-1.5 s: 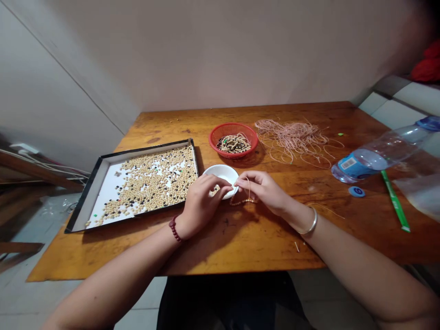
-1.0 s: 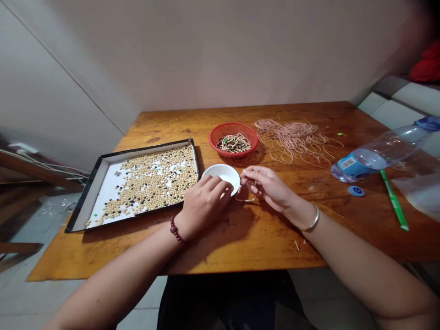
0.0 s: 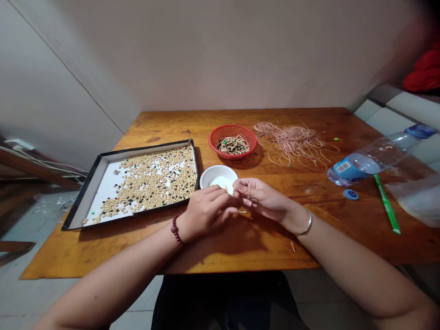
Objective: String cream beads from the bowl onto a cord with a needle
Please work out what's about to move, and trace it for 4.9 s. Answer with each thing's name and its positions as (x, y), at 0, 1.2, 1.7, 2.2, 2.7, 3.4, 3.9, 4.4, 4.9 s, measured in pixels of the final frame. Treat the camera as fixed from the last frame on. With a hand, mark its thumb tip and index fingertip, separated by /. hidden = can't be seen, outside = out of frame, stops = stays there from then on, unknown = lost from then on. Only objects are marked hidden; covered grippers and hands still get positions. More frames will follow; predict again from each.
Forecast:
cord strung with cream beads: (243, 205) (240, 203) (241, 201) (239, 199) (238, 199) (239, 199) (238, 198) (238, 196) (240, 193)
left hand: (236, 208)/(234, 206) (234, 202)/(235, 199) (234, 199)/(232, 198) (232, 195)/(225, 192) (231, 194)/(234, 190) (228, 193)/(229, 191) (228, 191)/(232, 187) (228, 186)/(227, 182) (223, 183)/(224, 186)
right hand: (236, 186)/(237, 197) (234, 183)/(235, 193) (233, 183)/(234, 193) (230, 188)/(231, 193) (231, 187)/(232, 193) (237, 180)/(237, 185) (237, 179)/(239, 184) (240, 176)/(241, 180) (244, 172)/(245, 177)

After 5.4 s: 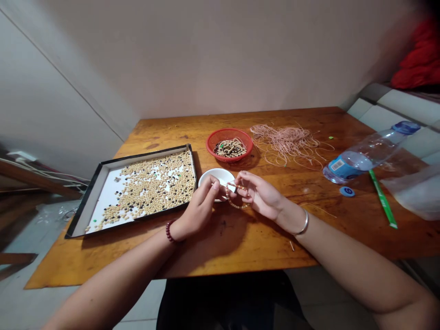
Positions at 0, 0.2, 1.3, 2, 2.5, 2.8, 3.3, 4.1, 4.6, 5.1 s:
cord strung with cream beads: (235, 195) (233, 194) (234, 186) (234, 196) (233, 199) stops
left hand: (219, 183)/(221, 192) (216, 179)/(216, 188) (222, 185)/(220, 186) (228, 192)/(226, 190) (227, 193)/(225, 192) (228, 192)/(224, 193) (225, 188)/(227, 180) (229, 204)/(236, 191) (230, 198)/(225, 188) (229, 195)/(223, 185)
right hand: (239, 174)/(240, 180) (240, 173)/(241, 179) (247, 168)/(248, 169) (232, 185)/(230, 186) (226, 193)/(226, 196) (228, 194)/(224, 195) (227, 190)/(227, 194) (230, 185)/(229, 191) (228, 190)/(228, 195) (228, 188)/(229, 193)

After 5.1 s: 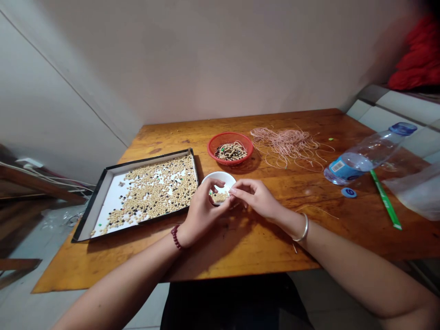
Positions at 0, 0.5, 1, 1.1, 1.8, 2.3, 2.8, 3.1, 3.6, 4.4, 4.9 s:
left hand: (231, 198)/(225, 188) (232, 200)/(233, 195) (232, 198)/(234, 197) (233, 197)/(233, 197) (235, 199)/(232, 183) (234, 199)/(226, 191) (230, 199)/(226, 197) (230, 200)/(228, 199) (230, 197)/(226, 199) (229, 194)/(227, 196) (230, 196)/(228, 196)
right hand: (229, 191)/(231, 195) (231, 189)/(232, 194) (230, 190)/(229, 195) (230, 191)/(229, 195) (231, 192)/(232, 197) (231, 191)/(232, 195) (230, 192)/(231, 196) (230, 194)/(231, 198) (233, 187)/(235, 192) (242, 179)/(242, 187) (241, 181)/(241, 188)

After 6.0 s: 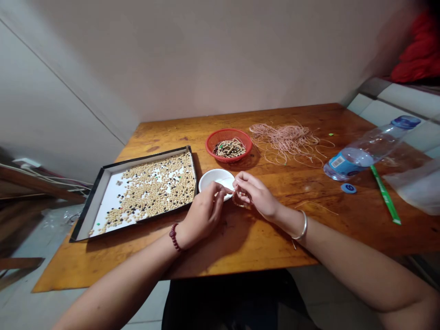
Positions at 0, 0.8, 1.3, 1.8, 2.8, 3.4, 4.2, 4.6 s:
cord strung with cream beads: (240, 197) (236, 199) (236, 198) (233, 192) (235, 195) (236, 197) (235, 204) (233, 209)
left hand: (225, 194)/(228, 195) (223, 189)/(222, 198) (220, 187)/(219, 197) (220, 186)/(222, 197) (224, 193)/(224, 207) (226, 188)/(222, 201) (224, 188)/(223, 196) (225, 188)/(225, 192)
right hand: (235, 179)/(239, 186) (237, 176)/(240, 185) (241, 174)/(242, 184) (240, 174)/(242, 182) (241, 174)/(247, 181) (238, 175)/(245, 182) (226, 192)/(226, 194) (224, 199)/(224, 206)

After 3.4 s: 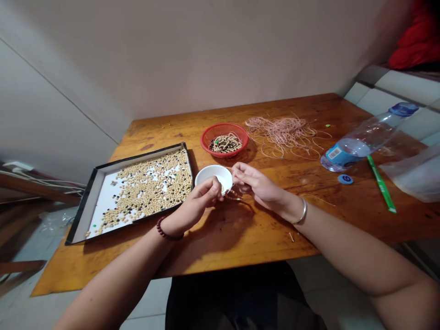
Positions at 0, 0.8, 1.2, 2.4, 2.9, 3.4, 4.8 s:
cord strung with cream beads: (232, 193) (231, 200) (229, 205) (220, 193) (219, 195) (223, 197) (220, 203)
left hand: (221, 185)/(218, 198) (218, 185)/(219, 193) (220, 185)/(221, 188) (227, 203)/(230, 194) (222, 195)/(214, 191) (223, 192)/(224, 191) (222, 193)/(225, 189)
right hand: (232, 171)/(240, 178) (221, 189)/(222, 191) (219, 196)/(220, 203) (222, 182)/(220, 193) (219, 187)/(217, 194) (221, 186)/(219, 194) (224, 183)/(227, 189)

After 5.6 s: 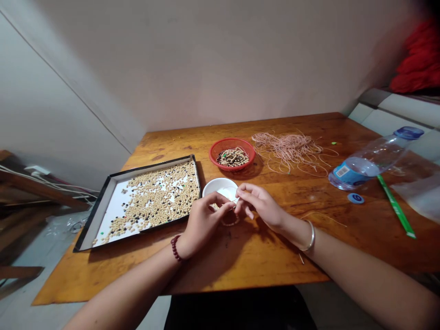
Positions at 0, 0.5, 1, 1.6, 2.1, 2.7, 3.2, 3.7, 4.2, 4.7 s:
cord strung with cream beads: (230, 215) (232, 213) (232, 214) (234, 219) (233, 219) (233, 212) (238, 206) (243, 215) stops
left hand: (233, 204)/(231, 207) (233, 204)/(236, 201) (233, 203)/(229, 209) (235, 206)/(238, 201) (234, 205)/(234, 209) (233, 201)/(232, 210) (226, 200)/(227, 205) (222, 199)/(225, 205) (232, 206)/(237, 204) (228, 213)/(234, 221)
right hand: (236, 191)/(238, 198) (235, 193)/(236, 201) (235, 192)/(236, 200) (236, 191)/(238, 198) (235, 193)/(238, 201) (236, 192)/(240, 199) (243, 184)/(245, 193) (244, 182)/(245, 191) (241, 186)/(245, 194) (241, 186)/(245, 194)

